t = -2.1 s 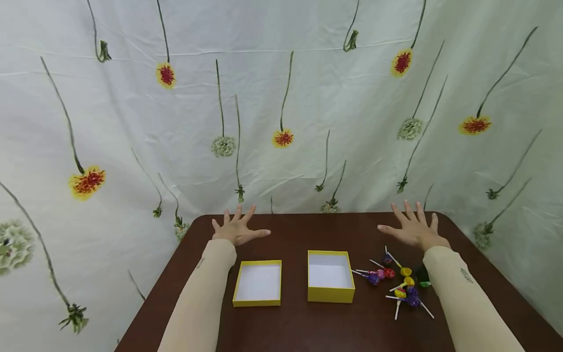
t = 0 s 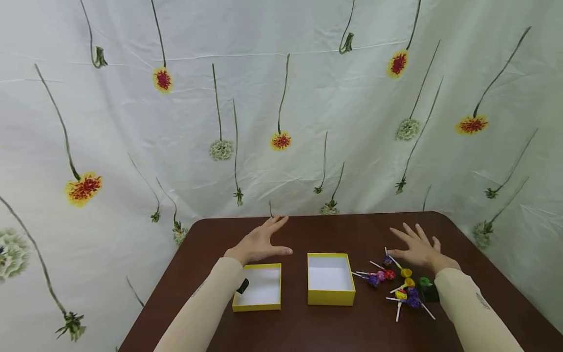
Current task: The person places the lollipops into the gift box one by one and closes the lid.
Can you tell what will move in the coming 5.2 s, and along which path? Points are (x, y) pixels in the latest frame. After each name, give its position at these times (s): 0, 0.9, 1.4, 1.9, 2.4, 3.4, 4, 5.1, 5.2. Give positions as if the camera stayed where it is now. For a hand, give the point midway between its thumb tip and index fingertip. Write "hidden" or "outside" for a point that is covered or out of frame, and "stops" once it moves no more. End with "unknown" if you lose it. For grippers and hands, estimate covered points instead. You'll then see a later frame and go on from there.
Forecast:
dark purple lollipop: (387, 259) (387, 259) (386, 258) (385, 260) (384, 262) (376, 248) (366, 240) (345, 243) (343, 243)
left hand: (279, 233) (303, 263) (307, 270) stops
right hand: (376, 240) (370, 258) (372, 260) unknown

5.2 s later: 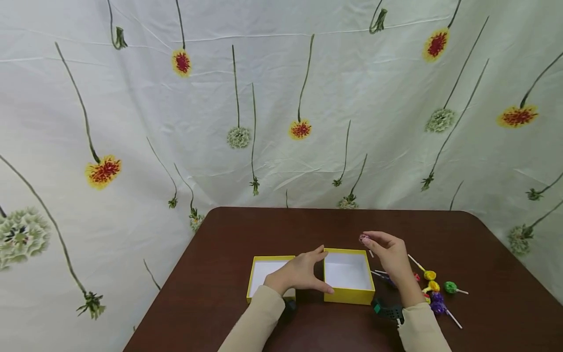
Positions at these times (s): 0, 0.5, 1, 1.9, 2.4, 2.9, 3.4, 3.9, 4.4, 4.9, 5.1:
dark purple lollipop: (364, 240) (353, 246) (340, 257) (333, 273) (330, 277) (330, 281) hidden hidden hidden hidden hidden
right hand: (352, 235) (339, 243) (326, 257) (318, 272) (316, 278) (316, 283) (318, 287) (318, 289) (318, 283) (339, 259) (357, 260)

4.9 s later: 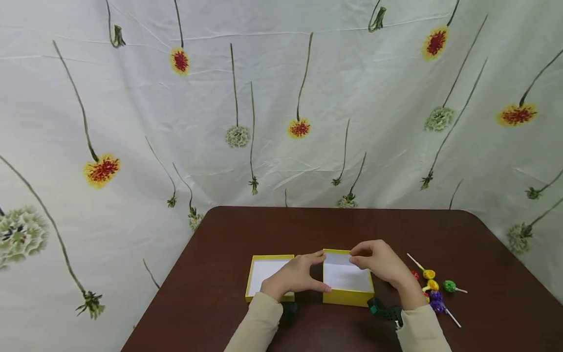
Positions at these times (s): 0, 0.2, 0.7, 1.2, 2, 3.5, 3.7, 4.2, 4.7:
purple lollipop: (393, 280) (393, 280) (393, 280) (391, 280) (391, 279) (388, 262) (387, 261) (386, 256) (382, 254)
right hand: (338, 258) (356, 259) (375, 270) (379, 274) (380, 277) (375, 263) (375, 262) (373, 257) (369, 252)

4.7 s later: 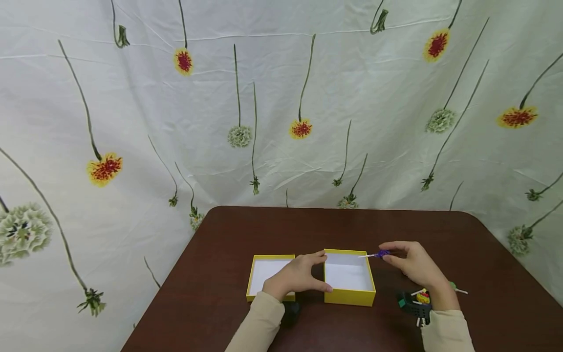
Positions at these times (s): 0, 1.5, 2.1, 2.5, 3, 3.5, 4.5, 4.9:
purple lollipop: (383, 254) (362, 253) (346, 257) (341, 260) (337, 262) (334, 265) (331, 274) (331, 278)
right hand: (369, 252) (345, 249) (331, 257) (325, 260) (321, 260) (318, 264) (317, 274) (317, 278)

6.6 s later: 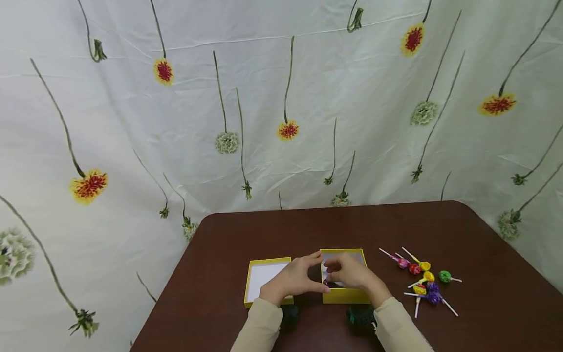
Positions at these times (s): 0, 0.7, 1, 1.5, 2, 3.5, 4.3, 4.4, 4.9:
pink lollipop: (402, 263) (402, 263) (402, 263) (402, 263) (402, 263) (399, 262) (395, 256) stops
right hand: (314, 273) (345, 247) (358, 245) (377, 249) (390, 253) (385, 262) (382, 257) (381, 257) (380, 253)

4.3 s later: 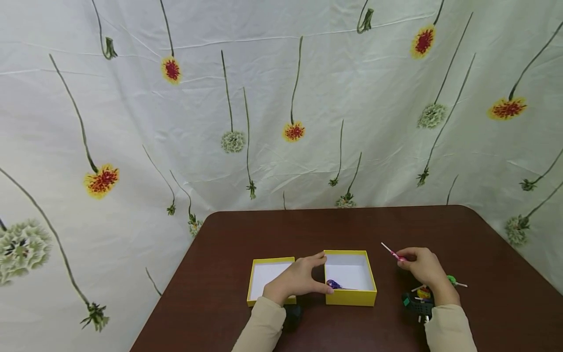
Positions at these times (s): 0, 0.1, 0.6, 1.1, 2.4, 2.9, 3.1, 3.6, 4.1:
pink lollipop: (400, 258) (400, 258) (399, 255) (398, 251) (395, 242) (393, 241) (392, 240) (387, 240) (378, 240)
right hand: (386, 260) (386, 259) (384, 255) (383, 251) (379, 240) (377, 237) (377, 237) (371, 237) (364, 239)

